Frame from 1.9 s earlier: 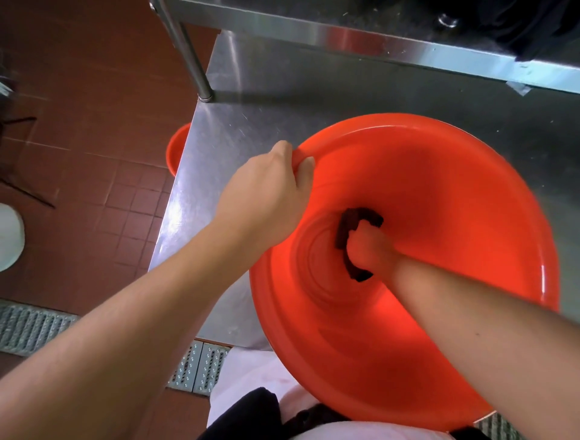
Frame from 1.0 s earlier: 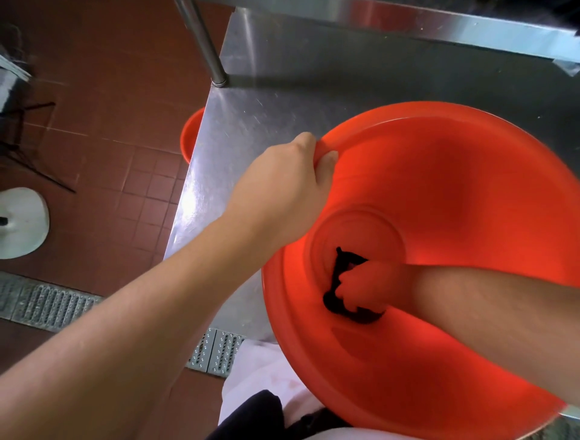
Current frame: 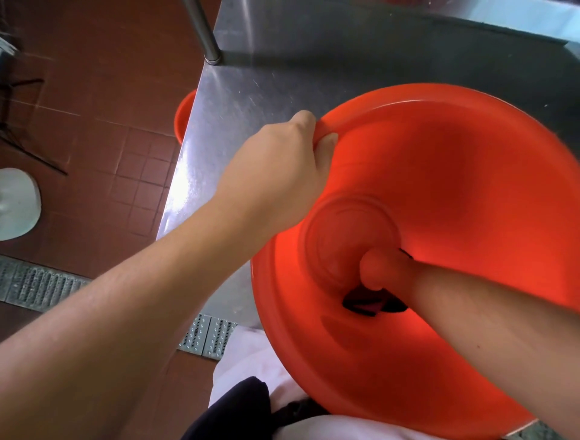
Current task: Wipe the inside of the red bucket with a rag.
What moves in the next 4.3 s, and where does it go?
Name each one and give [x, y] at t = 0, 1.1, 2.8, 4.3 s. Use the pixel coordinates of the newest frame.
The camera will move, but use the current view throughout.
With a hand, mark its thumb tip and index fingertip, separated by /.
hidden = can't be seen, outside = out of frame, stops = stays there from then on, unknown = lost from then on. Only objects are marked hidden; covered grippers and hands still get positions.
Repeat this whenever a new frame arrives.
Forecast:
red plastic bucket: [412, 254] [413, 257] [423, 311] [445, 328]
dark rag with purple patch: [374, 298] [377, 289] [332, 276] outside
left hand: [332, 128]/[301, 149] [334, 127]/[303, 148] [346, 134]/[315, 146] [422, 250]/[444, 180]
right hand: [372, 278]/[373, 275] [363, 276]/[364, 269] [335, 264]/[337, 266] outside

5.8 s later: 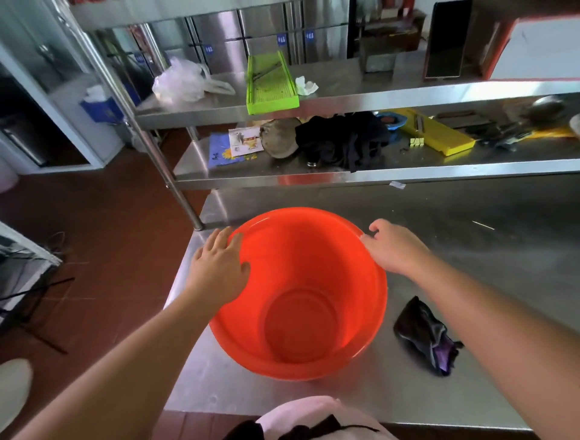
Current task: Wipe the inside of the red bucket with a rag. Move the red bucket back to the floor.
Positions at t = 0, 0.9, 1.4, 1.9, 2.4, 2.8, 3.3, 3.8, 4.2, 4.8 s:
red plastic bucket: [299, 295] [257, 320] outside outside outside outside [47, 344] [113, 350] [159, 350] [185, 341]
left hand: [247, 261]/[239, 231] [166, 316]/[167, 327] outside outside outside outside [8, 327]/[11, 334] [79, 331]/[82, 334] [131, 331]/[133, 332] [160, 327]/[163, 328]
right hand: [363, 233]/[371, 226] [335, 268]/[339, 273] [89, 388]/[97, 387] outside [32, 352]/[35, 349] [68, 324]/[71, 323] [97, 336]/[103, 335] [152, 347]/[157, 351] [185, 356]/[197, 358] [199, 346]/[213, 352]

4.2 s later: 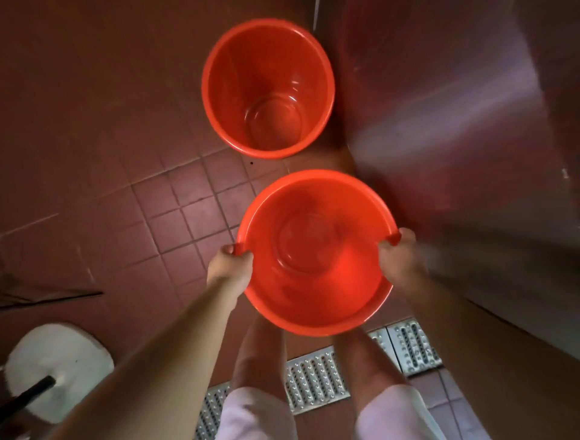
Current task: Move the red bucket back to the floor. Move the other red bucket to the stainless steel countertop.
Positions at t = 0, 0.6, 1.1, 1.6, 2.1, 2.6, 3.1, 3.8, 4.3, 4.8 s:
red plastic bucket: [317, 252] [314, 212] [313, 212] [317, 224] stops
red plastic bucket: [268, 89] [268, 89] [268, 89] [262, 85] [250, 83] outside hidden hidden hidden hidden
left hand: [245, 253]/[244, 249] [261, 215]/[259, 213] [262, 207]/[255, 202] [222, 129]/[221, 131] [213, 139]/[208, 134] [72, 167]/[63, 159] unknown
right hand: [383, 243]/[397, 236] [366, 215]/[377, 211] [352, 207]/[370, 197] [325, 108]/[343, 108] [315, 107]/[316, 106] [289, 69]/[290, 68] unknown

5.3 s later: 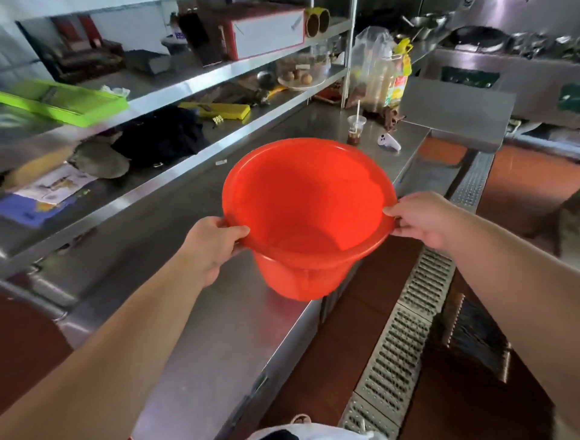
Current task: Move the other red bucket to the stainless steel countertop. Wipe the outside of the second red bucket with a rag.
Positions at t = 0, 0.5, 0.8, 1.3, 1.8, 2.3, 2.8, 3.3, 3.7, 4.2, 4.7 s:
red plastic bucket: [308, 218] [251, 195] [235, 212] [217, 220] [218, 212] [222, 208] [214, 197] [203, 216] [205, 214] [208, 208] [203, 211]
dark rag with purple patch: [311, 220] [311, 220] [311, 220] [311, 220] [305, 220] [301, 224] [299, 217] [270, 195] [270, 190] [263, 196] [224, 195]
left hand: [246, 229]/[244, 225] [201, 237]/[203, 234] [194, 263]/[192, 265] [187, 277]/[184, 283] [256, 249]/[243, 238] [263, 245]/[252, 245] [217, 188]/[205, 204] [161, 161]/[158, 196] [159, 164]/[160, 198] [172, 164]/[172, 191] [170, 161]/[172, 184]
right hand: [384, 212]/[389, 207] [296, 178]/[296, 173] [270, 189]/[271, 187] [260, 197]/[260, 200] [309, 217]/[303, 209] [311, 234]/[296, 218] [298, 207]/[295, 207] [272, 181]/[265, 183] [274, 173]/[270, 172] [266, 182]/[260, 184] [221, 170]/[214, 177]

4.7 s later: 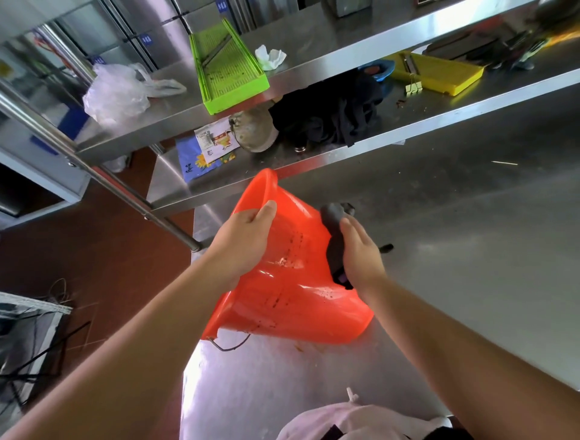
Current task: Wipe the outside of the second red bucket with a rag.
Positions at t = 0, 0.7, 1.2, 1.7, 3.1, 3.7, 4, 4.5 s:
red plastic bucket: [292, 268] [292, 266] [296, 265] [286, 265] [303, 267] [310, 261] [311, 260] [309, 256]
dark rag with purple patch: [340, 243] [359, 260] [332, 245] [317, 249] [381, 249] [354, 242] [304, 214] [385, 246]
left hand: [270, 198]/[266, 224] [269, 194]/[272, 229] [277, 184]/[278, 220] [254, 177]/[260, 199] [266, 210]/[276, 229] [280, 181]/[288, 204] [274, 176]/[287, 209] [275, 163]/[276, 188]
right hand: [345, 218]/[340, 211] [360, 258]/[358, 243] [327, 241]/[326, 228] [311, 259]/[319, 237] [395, 240]/[396, 241] [349, 242]/[353, 222] [291, 228]/[290, 204] [390, 240]/[394, 230]

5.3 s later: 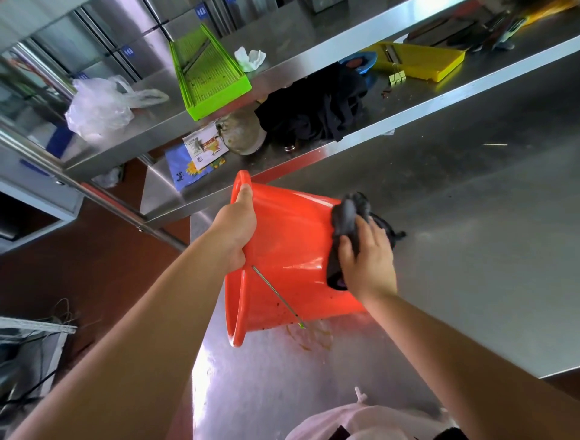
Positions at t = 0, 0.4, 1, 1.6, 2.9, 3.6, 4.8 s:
red plastic bucket: [297, 257] [301, 253] [310, 270] [306, 271] [307, 265] [305, 263] [305, 277]
dark rag with purple patch: [353, 236] [378, 246] [387, 240] [386, 237] [300, 236] [386, 238] [389, 266]
left hand: [242, 180]/[251, 192] [255, 180]/[270, 199] [265, 213]/[268, 218] [251, 217]/[264, 226] [285, 200]/[283, 210] [284, 201]/[287, 208] [273, 204]/[273, 212]
right hand: [345, 241]/[355, 223] [388, 233]/[393, 239] [398, 232]/[397, 237] [398, 227]/[399, 232] [291, 253]/[295, 218] [383, 239]/[385, 228] [387, 244]/[391, 256]

